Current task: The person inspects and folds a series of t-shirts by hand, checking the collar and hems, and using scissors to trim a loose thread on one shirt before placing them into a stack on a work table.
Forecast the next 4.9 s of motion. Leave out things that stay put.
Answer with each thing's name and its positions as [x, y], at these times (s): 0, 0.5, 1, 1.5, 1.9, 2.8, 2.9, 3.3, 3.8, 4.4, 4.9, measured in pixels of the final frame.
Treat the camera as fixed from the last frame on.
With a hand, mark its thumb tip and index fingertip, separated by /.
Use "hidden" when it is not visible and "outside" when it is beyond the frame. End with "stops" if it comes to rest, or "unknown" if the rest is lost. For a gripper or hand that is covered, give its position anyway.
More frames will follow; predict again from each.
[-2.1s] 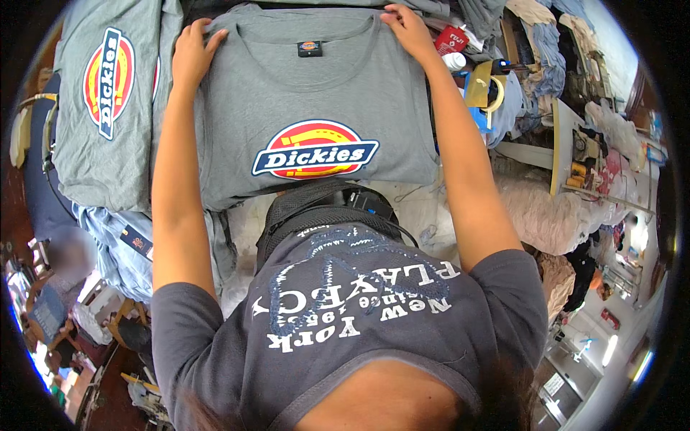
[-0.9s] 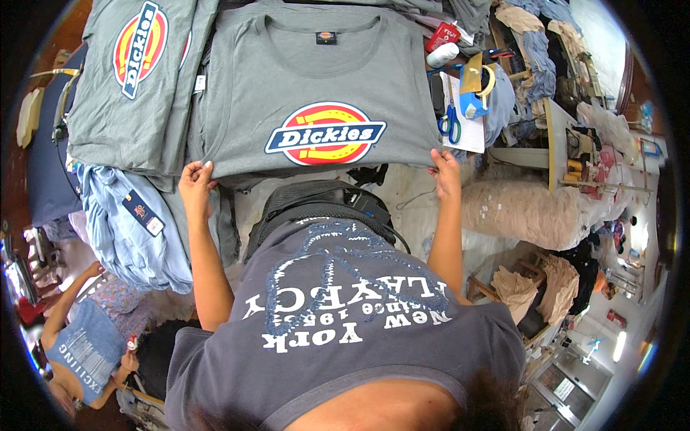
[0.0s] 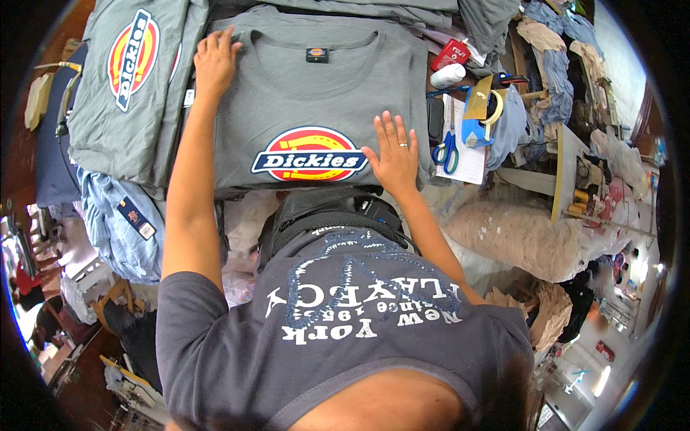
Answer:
left hand: [242, 43]/[234, 27] [247, 32]/[238, 34] [253, 32]/[250, 25] [251, 44]/[241, 34] [257, 38]/[256, 28] [257, 31]/[241, 30] [257, 28]/[241, 26] [216, 55]/[207, 51] [205, 182]/[205, 187] [207, 174]/[202, 171] [201, 174]/[188, 164]

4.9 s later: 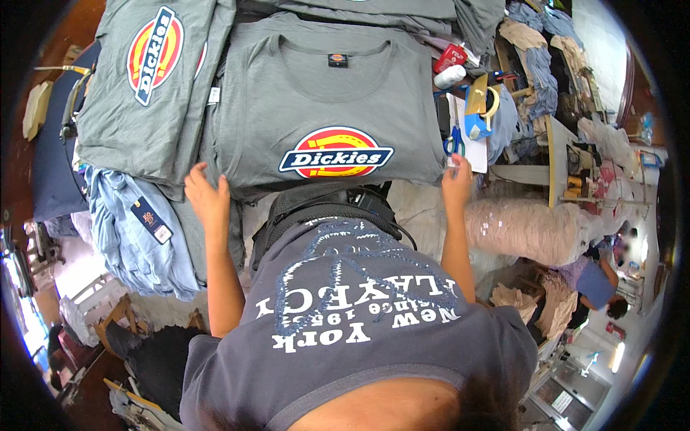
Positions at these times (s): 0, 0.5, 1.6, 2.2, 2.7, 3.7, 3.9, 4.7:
left hand: [221, 175]/[207, 165] [284, 98]/[274, 74] [402, 169]/[418, 137] unknown
right hand: [449, 168]/[453, 158] [368, 115]/[381, 89] [387, 47]/[392, 44] [391, 28]/[394, 32] [386, 36]/[391, 36] [362, 127]/[364, 99] [381, 89]/[391, 64] [438, 178]/[442, 177]

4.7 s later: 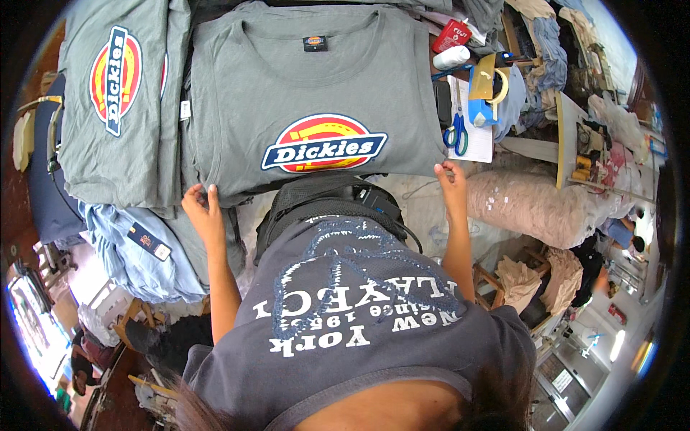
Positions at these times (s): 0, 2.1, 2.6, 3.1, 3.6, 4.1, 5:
grey Dickies t-shirt: [319, 99] outside outside outside outside outside hidden
grey Dickies t-shirt: hidden [327, 100] [327, 100] [320, 98] [322, 117] [298, 111] [299, 45]

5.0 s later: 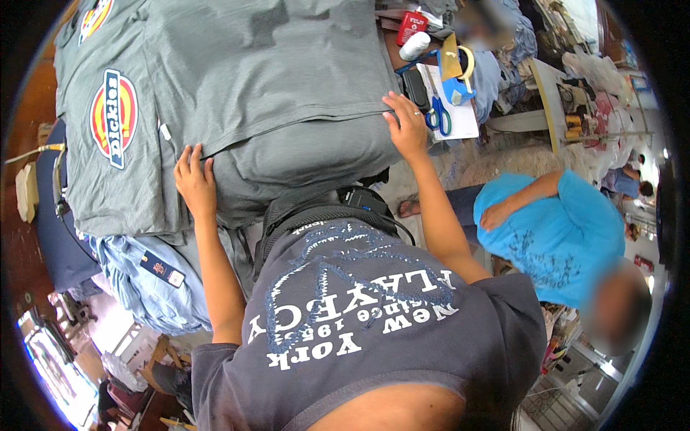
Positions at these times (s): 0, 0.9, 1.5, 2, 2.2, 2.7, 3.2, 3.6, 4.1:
left hand: [210, 160]/[202, 146] [180, 135]/[171, 142] [162, 138]/[168, 139] [159, 140]/[165, 141] [168, 135]/[166, 139] [222, 113]/[219, 108] [220, 112]/[217, 109] [225, 112]/[229, 99] [345, 91]/[333, 75]
right hand: [389, 114]/[389, 101] [391, 69]/[391, 68] [399, 68]/[395, 68] [407, 68]/[402, 67] [408, 67]/[402, 67] [379, 79]/[382, 74] [382, 76]/[385, 74] [376, 77]/[380, 73] [367, 84]/[371, 79]

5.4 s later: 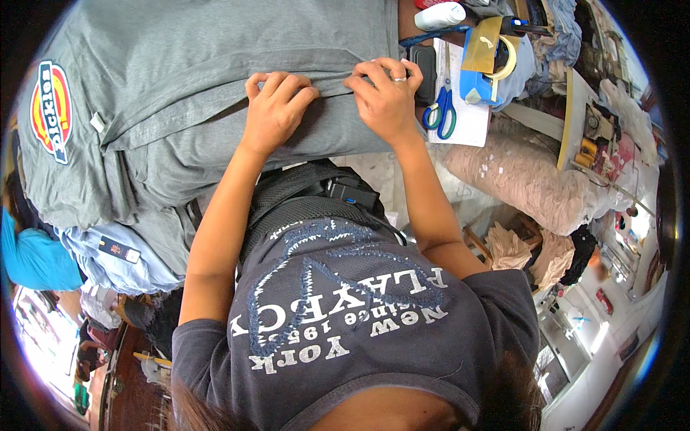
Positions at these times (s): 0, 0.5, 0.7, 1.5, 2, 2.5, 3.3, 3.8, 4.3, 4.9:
grey Dickies t-shirt: [226, 43] [226, 43] [225, 43] [218, 46] [215, 48] [216, 47] [216, 49] [215, 46] [243, 32] [229, 20]
left hand: [307, 98]/[313, 93] [305, 98]/[313, 89] [303, 98]/[319, 85] [301, 99]/[320, 90] [303, 99]/[327, 89] [307, 104]/[337, 94] [305, 105]/[333, 96] [306, 103]/[325, 92] [217, 114]/[204, 90] [139, 114]/[129, 95]
right hand: [360, 88]/[354, 86] [358, 85]/[347, 82] [356, 89]/[344, 86] [363, 89]/[344, 92] [366, 87]/[356, 93] [367, 86]/[357, 91] [366, 85]/[357, 91] [367, 83]/[356, 87] [370, 82]/[359, 85] [373, 76]/[364, 79]

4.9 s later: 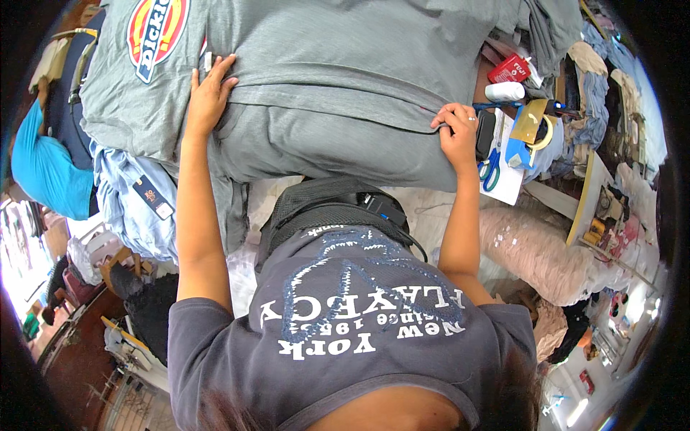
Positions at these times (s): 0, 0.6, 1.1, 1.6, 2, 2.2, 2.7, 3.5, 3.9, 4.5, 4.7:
grey Dickies t-shirt: [356, 38] [338, 4] [318, 15] [343, 17] [342, 69] [344, 65] [351, 197] [349, 121] [357, 9] [336, 44] [339, 48]
left hand: [237, 79]/[234, 58] [264, 70]/[255, 68] [208, 110]/[201, 102] [359, 51]/[356, 24] [348, 69]/[342, 41] [318, 66]/[314, 34] [226, 271]/[306, 163] [141, 255]/[134, 155] outside [232, 120]/[231, 109] [217, 144]/[213, 138]
right hand: [447, 126]/[440, 126] [408, 139]/[394, 120] [348, 39]/[334, 13] outside [377, 149]/[359, 125] [404, 128]/[383, 100] [442, 116]/[412, 87] [590, 134]/[587, 130] outside [424, 134]/[432, 122] [425, 174]/[439, 152]

